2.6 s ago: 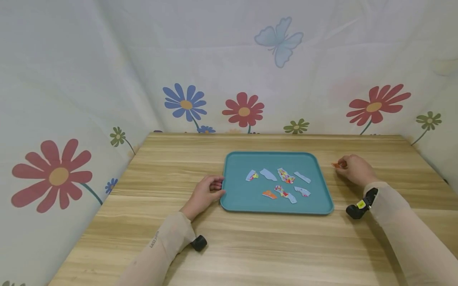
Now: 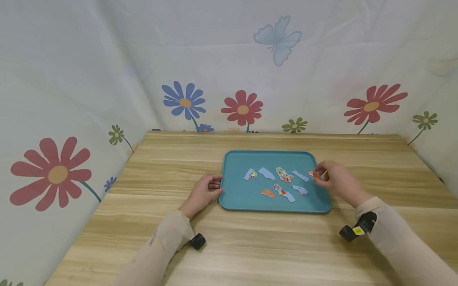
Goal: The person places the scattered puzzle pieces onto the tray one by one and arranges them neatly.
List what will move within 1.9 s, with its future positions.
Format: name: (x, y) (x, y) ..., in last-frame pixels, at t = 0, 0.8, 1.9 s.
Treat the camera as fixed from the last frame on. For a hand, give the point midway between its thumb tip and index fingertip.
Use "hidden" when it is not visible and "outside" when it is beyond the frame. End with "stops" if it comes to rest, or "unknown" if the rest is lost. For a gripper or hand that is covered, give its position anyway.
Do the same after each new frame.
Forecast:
small orange puzzle piece: (313, 174) (310, 183) (309, 186)
right hand: (309, 176) (304, 184) (304, 186)

